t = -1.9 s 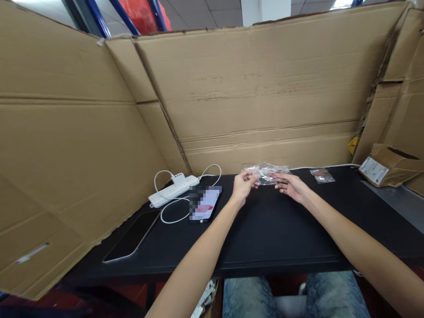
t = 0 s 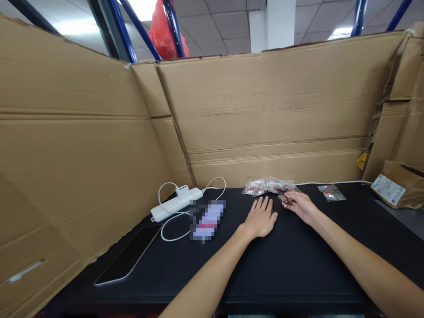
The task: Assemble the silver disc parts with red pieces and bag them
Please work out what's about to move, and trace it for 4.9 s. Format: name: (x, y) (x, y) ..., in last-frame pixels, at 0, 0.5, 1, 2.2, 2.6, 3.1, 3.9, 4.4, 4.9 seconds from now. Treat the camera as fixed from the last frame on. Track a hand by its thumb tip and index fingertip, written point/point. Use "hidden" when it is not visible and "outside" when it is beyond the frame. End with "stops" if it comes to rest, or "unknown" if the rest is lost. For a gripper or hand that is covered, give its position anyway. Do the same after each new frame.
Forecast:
small clear plastic bag: (262, 209) (254, 208) (246, 207) stops
silver disc with red piece: (283, 198) (281, 200) (277, 203) (275, 207) (273, 207) (273, 205) (273, 201) (275, 202) (276, 203)
left hand: (277, 212)/(273, 200) (274, 209)/(268, 194) (280, 203)/(276, 201) (274, 205)/(275, 204) (276, 205)/(276, 204) (278, 207)/(278, 206) (274, 199)/(272, 199) (277, 202)/(274, 199) (280, 203)/(278, 201)
right hand: (284, 194)/(286, 193) (282, 195)/(284, 195) (278, 197)/(280, 197) (286, 205)/(293, 213) (277, 209)/(276, 209) (279, 208)/(280, 209) (280, 200)/(280, 200) (279, 203)/(275, 204) (281, 203)/(277, 205)

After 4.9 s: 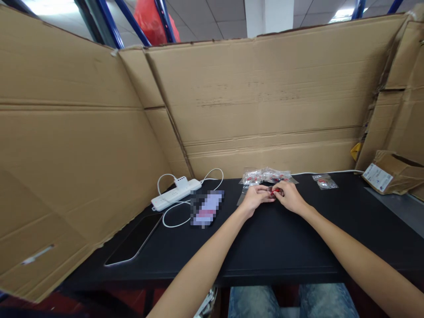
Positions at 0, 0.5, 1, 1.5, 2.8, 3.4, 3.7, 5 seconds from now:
left hand: (274, 192)/(272, 190) (274, 193)/(276, 190) (274, 194)/(273, 188) (270, 192)/(268, 186) (270, 190)/(268, 187) (269, 191)/(267, 187) (270, 191)/(267, 189) (263, 183)/(263, 187)
right hand: (275, 192)/(272, 194) (276, 191)/(274, 195) (275, 191)/(273, 195) (272, 189)/(269, 191) (271, 192)/(267, 191) (267, 197)/(265, 179) (267, 197)/(268, 187) (268, 200)/(271, 192)

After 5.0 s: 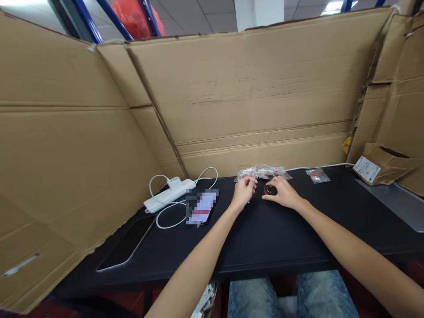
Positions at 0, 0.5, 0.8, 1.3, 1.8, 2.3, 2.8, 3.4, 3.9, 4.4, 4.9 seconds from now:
second silver disc with red piece: hidden hidden (283, 187) (270, 183) (265, 182) (263, 182) (260, 181) (263, 184) stops
left hand: (257, 180)/(258, 184) (258, 181)/(259, 185) (258, 182)/(260, 186) (269, 185)/(268, 183) (268, 183)/(268, 184) (262, 185)/(264, 185) (258, 184)/(261, 183) (263, 186)/(265, 186) (266, 188)/(268, 186) stops
right hand: (263, 197)/(265, 189) (272, 183)/(272, 182) (279, 190)/(281, 187) (269, 180)/(268, 181) (268, 183)/(265, 182) (270, 183)/(268, 185) (267, 184)/(264, 185) stops

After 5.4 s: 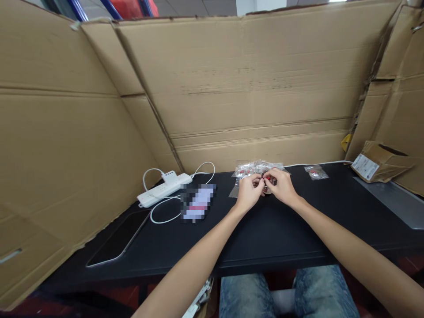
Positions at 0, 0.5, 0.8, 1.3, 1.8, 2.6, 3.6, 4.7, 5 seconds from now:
silver disc with red piece: (267, 191) (267, 191) (267, 191) (267, 191) (267, 191) (266, 189) (267, 178) stops
second silver disc with red piece: (264, 179) (260, 172) (263, 176) (262, 175) (262, 177) (273, 171) (268, 177) stops
left hand: (265, 180)/(268, 180) (261, 175)/(259, 171) (262, 178)/(261, 172) (261, 177)/(261, 171) (264, 176)/(260, 175) (264, 186)/(261, 189) (263, 177)/(258, 178) (261, 176)/(262, 173) (260, 173)/(260, 172)
right hand: (266, 179)/(263, 180) (269, 173)/(267, 169) (263, 180)/(262, 180) (265, 181)/(264, 180) (264, 178)/(261, 176) (275, 164)/(272, 169) (261, 183)/(262, 174) (260, 185)/(258, 171) (259, 182)/(257, 171)

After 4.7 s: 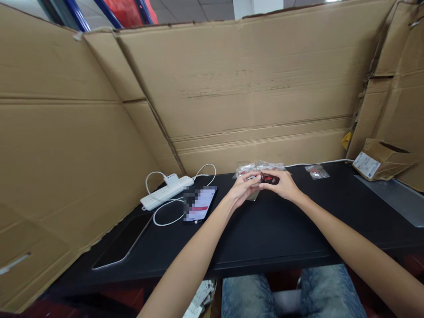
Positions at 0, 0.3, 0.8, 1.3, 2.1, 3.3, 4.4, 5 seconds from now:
silver disc with red piece: (268, 178) (266, 180) (264, 178) (262, 177) (271, 183) (268, 182) (261, 189) (274, 167)
second silver disc with red piece: (270, 178) (268, 179) (265, 177) (267, 179) (272, 182) (269, 181) (261, 189) (274, 167)
left hand: (261, 177)/(262, 173) (260, 174)/(261, 173) (261, 174)/(264, 176) (260, 175)/(259, 176) (265, 182)/(267, 182) (261, 180)/(264, 181) (264, 179)/(267, 189) (254, 171)/(252, 174)
right hand: (260, 185)/(258, 171) (260, 183)/(257, 172) (266, 176)/(261, 176) (264, 180)/(256, 177) (262, 191)/(261, 183) (259, 186)/(256, 180) (264, 188)/(260, 190) (275, 167)/(276, 170)

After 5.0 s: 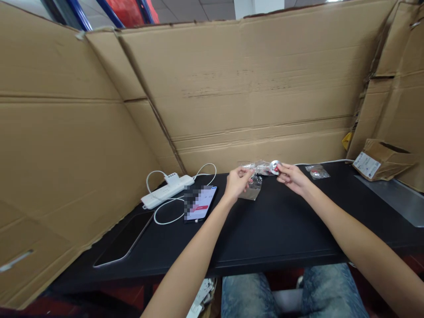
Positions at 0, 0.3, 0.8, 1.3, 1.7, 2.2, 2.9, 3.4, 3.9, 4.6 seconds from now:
small clear plastic bag: (251, 188) (252, 184) (255, 188) (259, 187) (263, 188) (260, 191) (261, 193) (263, 193) (263, 193) (266, 190)
silver disc with red piece: (275, 167) (277, 168) (270, 174) (268, 176) (269, 174) (267, 176) (267, 180) stops
second silver disc with red piece: (275, 167) (277, 168) (270, 174) (268, 176) (269, 174) (267, 176) (267, 180) stops
left hand: (255, 170)/(253, 174) (262, 190)/(248, 184) (259, 196)/(252, 185) (265, 191)/(262, 177) (266, 184)/(265, 179) (267, 182)/(261, 183) (268, 184)/(265, 182) (269, 184)/(266, 182) (270, 184)/(268, 181) (273, 187)/(270, 177)
right hand: (277, 166)/(277, 170) (278, 166)/(281, 169) (269, 172)/(269, 175) (267, 174)/(265, 173) (269, 172)/(267, 172) (267, 173)/(265, 173) (265, 180)/(270, 178) (266, 181)/(267, 179) (267, 182)/(268, 181) (269, 178)/(272, 178)

